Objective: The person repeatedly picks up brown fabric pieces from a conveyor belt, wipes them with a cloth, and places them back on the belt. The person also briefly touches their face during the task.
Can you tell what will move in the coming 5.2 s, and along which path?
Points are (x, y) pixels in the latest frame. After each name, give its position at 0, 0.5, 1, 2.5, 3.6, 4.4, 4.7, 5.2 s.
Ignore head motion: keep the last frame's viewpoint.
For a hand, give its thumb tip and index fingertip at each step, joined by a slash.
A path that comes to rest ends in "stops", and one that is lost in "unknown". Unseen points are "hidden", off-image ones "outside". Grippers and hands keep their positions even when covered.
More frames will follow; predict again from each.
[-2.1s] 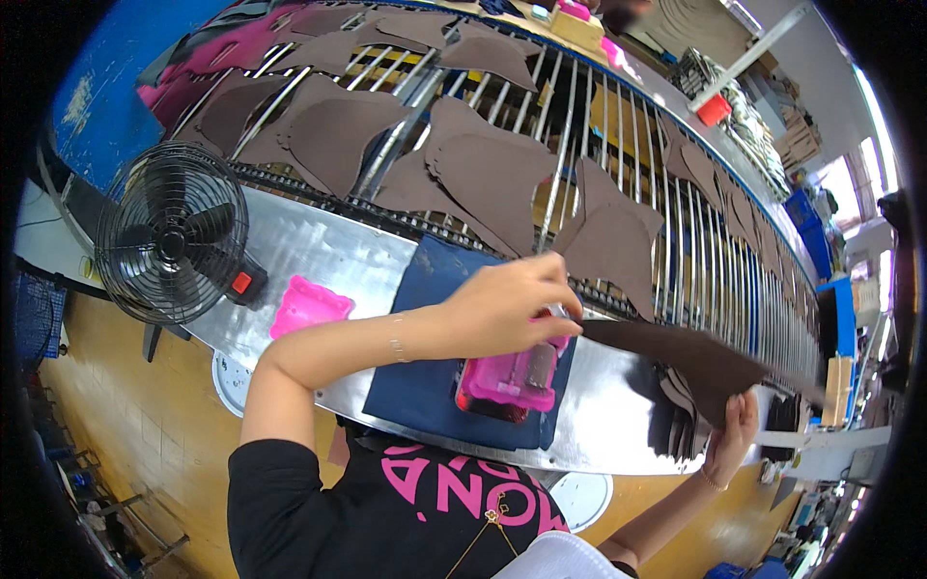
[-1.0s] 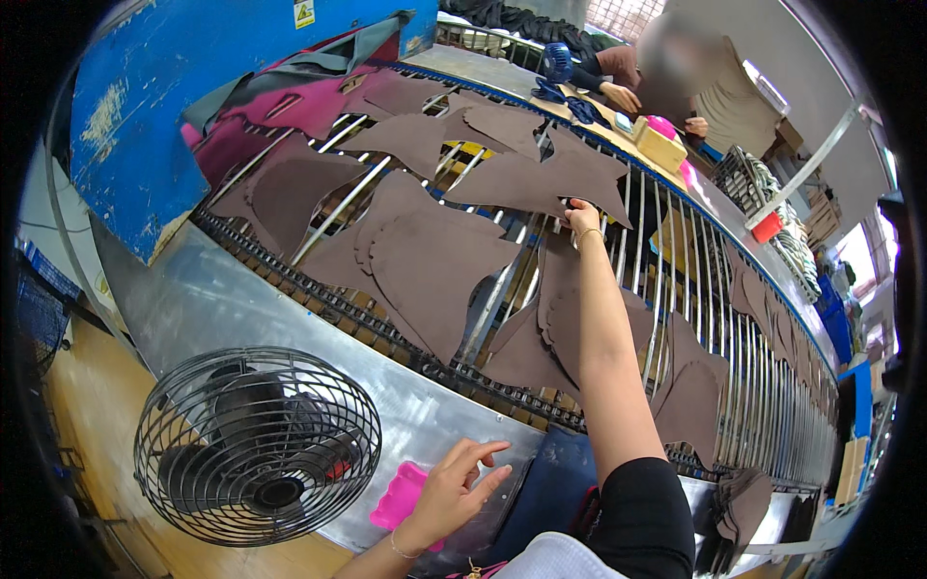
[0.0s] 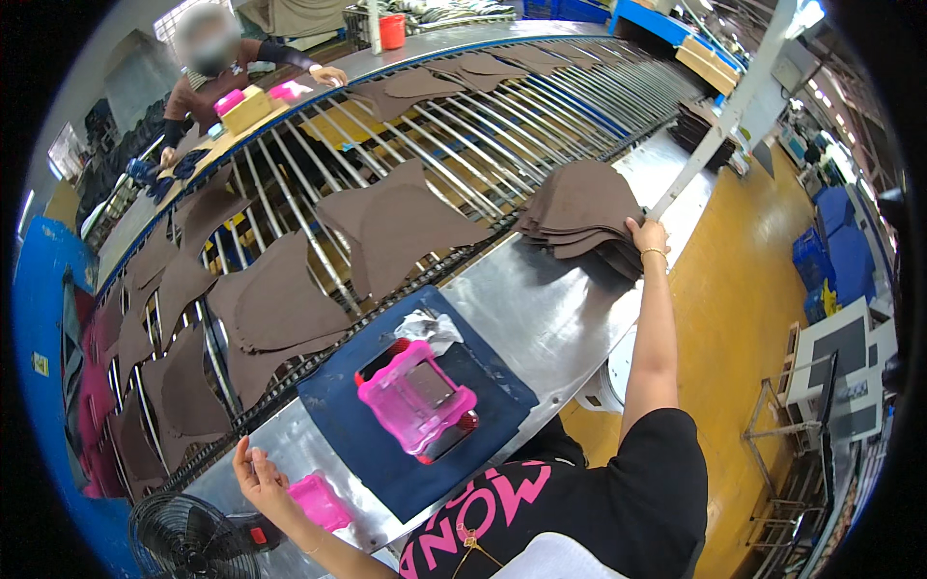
brown fabric piece: (585, 195) (585, 194) (337, 252) (515, 191) (386, 233) stops
brown fabric piece: hidden hidden (569, 227) hidden (564, 136) (320, 322) (443, 349) (539, 183)
left hand: (255, 449)/(244, 437) (270, 441)/(256, 426) (281, 401)/(269, 383) (459, 169)/(450, 183) (384, 262)/(361, 241) (253, 458)/(250, 458) (353, 419)/(350, 422) (400, 294)/(389, 289)
right hand: (626, 219)/(644, 224) (642, 202)/(641, 190) (462, 281)/(457, 266) (645, 202)/(637, 192) (653, 186)/(653, 179) (443, 362)/(437, 357) (521, 322)/(514, 324) (590, 248)/(585, 231)

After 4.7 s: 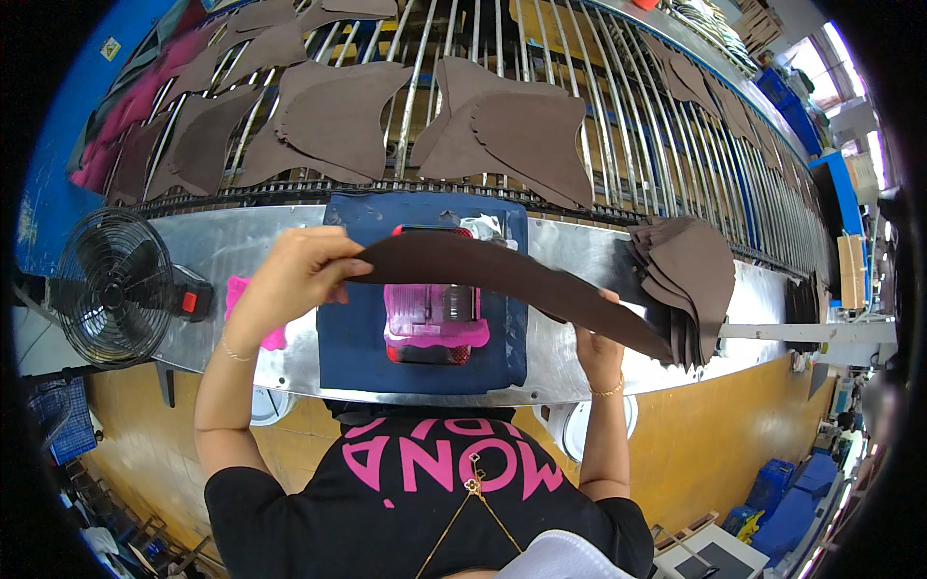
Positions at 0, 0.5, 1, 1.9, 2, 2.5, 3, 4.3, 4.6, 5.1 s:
brown fabric piece: (500, 275) (688, 215) (641, 139) (619, 140) (619, 140) (619, 140) (619, 140) (619, 140) (619, 140) hidden
brown fabric piece: (695, 263) (695, 263) (695, 263) (693, 261) (689, 261) (693, 258) (711, 268) (571, 311) (669, 224) (620, 143)
left hand: (362, 268)/(356, 268) (516, 194)/(508, 181) (358, 184)/(356, 183) (356, 193)/(370, 170) (352, 201)/(366, 181) (367, 217)/(379, 198) (379, 216)/(390, 198) (402, 282)/(409, 274) (504, 284)/(504, 262) (363, 220)/(361, 189)
right hand: (575, 311)/(569, 307) (673, 306)/(680, 288) (628, 165)/(635, 163) (705, 305)/(714, 316) (705, 302)/(714, 316) (707, 302)/(720, 317) (744, 336)/(755, 325) (595, 332)/(596, 328) (703, 299)/(704, 286) (669, 183)/(670, 173)

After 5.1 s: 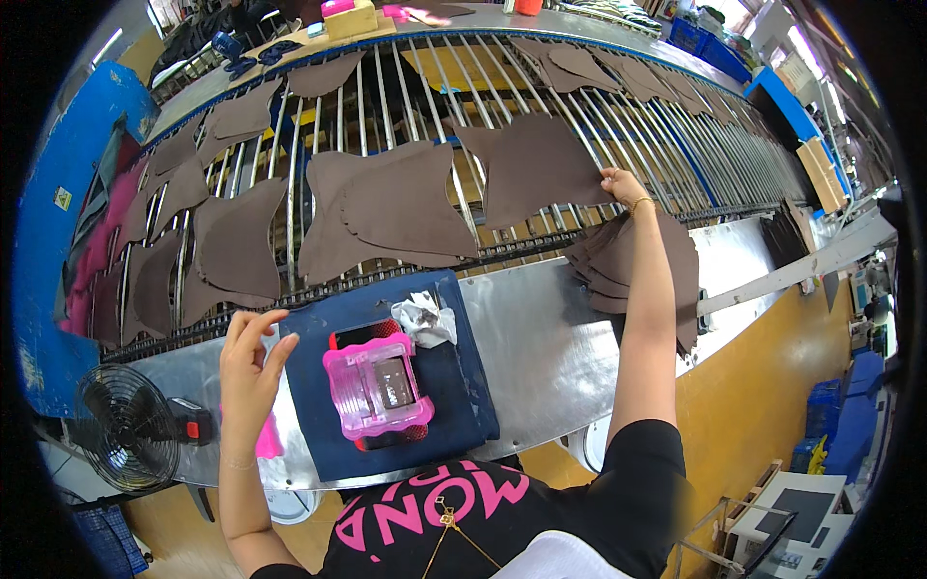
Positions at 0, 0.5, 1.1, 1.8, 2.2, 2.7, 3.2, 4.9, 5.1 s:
brown fabric piece: (536, 166) (514, 193) stops
brown fabric piece: (626, 253) (642, 249) (649, 254) (346, 216) (298, 290) (473, 333) (619, 299) (475, 160) (475, 160)
brown fabric piece: hidden hidden hidden hidden (611, 290) (611, 290) hidden (642, 260) (652, 257)
left hand: (296, 340)/(286, 314) (287, 340)/(277, 310) (296, 349)/(286, 319) (270, 342)/(268, 314) (184, 394)/(184, 385) (319, 379)/(319, 372) (467, 266)/(476, 266) (277, 320)/(260, 269) (283, 331)/(264, 276)
right hand: (602, 183)/(601, 172) (675, 223)/(682, 224) (682, 291)/(702, 295) (496, 287)/(505, 246) (393, 368)/(371, 350) (528, 361)/(526, 351) (678, 340)/(673, 345) (674, 298)/(692, 303) (695, 296)/(706, 289)

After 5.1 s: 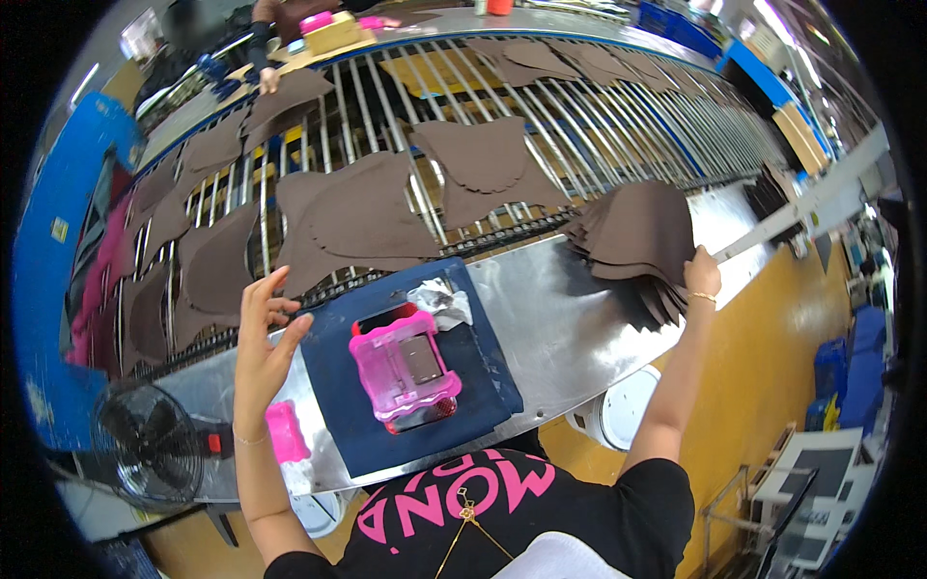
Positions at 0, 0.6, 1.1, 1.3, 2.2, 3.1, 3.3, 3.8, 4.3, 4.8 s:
brown fabric piece: (645, 224) (335, 210) (347, 271) (427, 333) (258, 149) (210, 186) (210, 186) (210, 186) (210, 186) hidden
brown fabric piece: hidden (631, 226) (631, 226) (631, 226) (631, 226) (631, 226) (631, 226) (641, 229) (645, 218) (364, 216)
left hand: (308, 320)/(287, 268) (248, 334)/(252, 319) (251, 393)/(249, 390) (314, 375)/(309, 371) (273, 360)/(257, 343) (275, 360)/(260, 344) (270, 359)/(257, 344) (262, 355)/(250, 336) (277, 346)/(264, 323) (254, 317)/(258, 300)
right hand: (690, 260)/(700, 252) (480, 273)/(480, 252) (467, 328)/(464, 324) (519, 323)/(511, 321) (362, 134)/(366, 120) (278, 152)/(281, 142) (383, 148)/(380, 134) (671, 268)/(688, 274) (702, 246)/(703, 234) (478, 284)/(492, 265)

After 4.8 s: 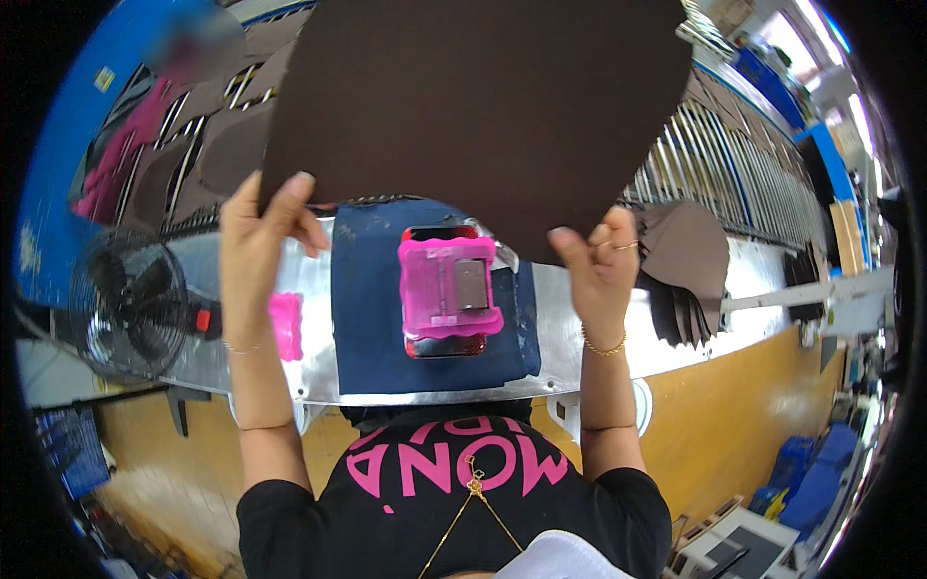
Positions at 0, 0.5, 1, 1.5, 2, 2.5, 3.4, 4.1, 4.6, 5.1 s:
brown fabric piece: (478, 116) (381, 247) (641, 334) (639, 191) (569, 119) (557, 134) stops
brown fabric piece: (687, 249) (687, 249) (687, 249) (684, 249) (682, 250) (679, 251) (707, 227) (404, 114) (260, 253) (474, 298)
left hand: (308, 187)/(314, 173) (263, 273)/(263, 269) (476, 283)/(479, 270) (614, 121)/(601, 118) (513, 133)/(496, 112) (475, 131)/(457, 108) (462, 151)/(466, 125) (194, 205)/(196, 191) (200, 277)/(205, 275) (355, 270)/(356, 268)
right hand: (556, 228)/(573, 215) (502, 276)/(492, 264) (668, 327)/(665, 313) (725, 285)/(724, 278) (703, 306)/(715, 313) (700, 302)/(711, 310) (740, 273)/(738, 267) (470, 259)/(485, 247) (448, 271)/(431, 265) (554, 321)/(548, 312)

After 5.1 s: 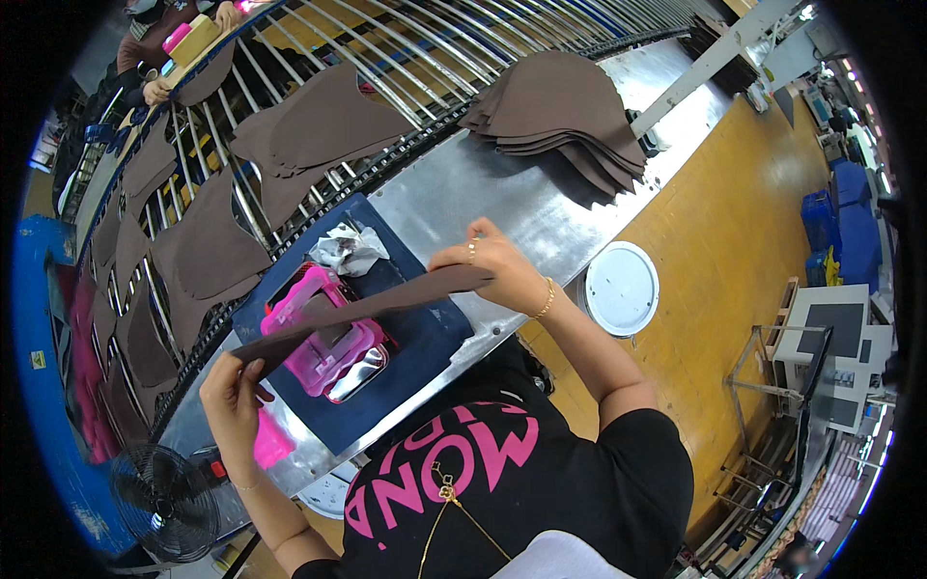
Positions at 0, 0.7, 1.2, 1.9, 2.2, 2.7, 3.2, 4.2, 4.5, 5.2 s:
brown fabric piece: (362, 308) (487, 50) (433, 51) (412, 70) stops
brown fabric piece: (558, 98) (558, 98) (558, 98) (563, 96) (562, 97) (344, 55) (166, 286) (526, 152) (405, 44) (398, 48)
left hand: (254, 361)/(256, 358) (266, 267)/(255, 233) (214, 352)/(198, 331) (232, 323)/(218, 298) (228, 334)/(216, 311) (242, 297)/(205, 255) (162, 437)/(156, 423) (357, 222)/(348, 220) (271, 32)/(252, 12) (161, 351)/(137, 336)
right hand: (451, 274)/(436, 273) (521, 150)/(516, 128) (444, 74)/(448, 79) (622, 136)/(640, 139) (624, 132)/(642, 133) (530, 69)/(520, 47) (304, 310)/(308, 285) (609, 198)/(608, 190) (561, 77)/(576, 89) (401, 67)/(411, 62)

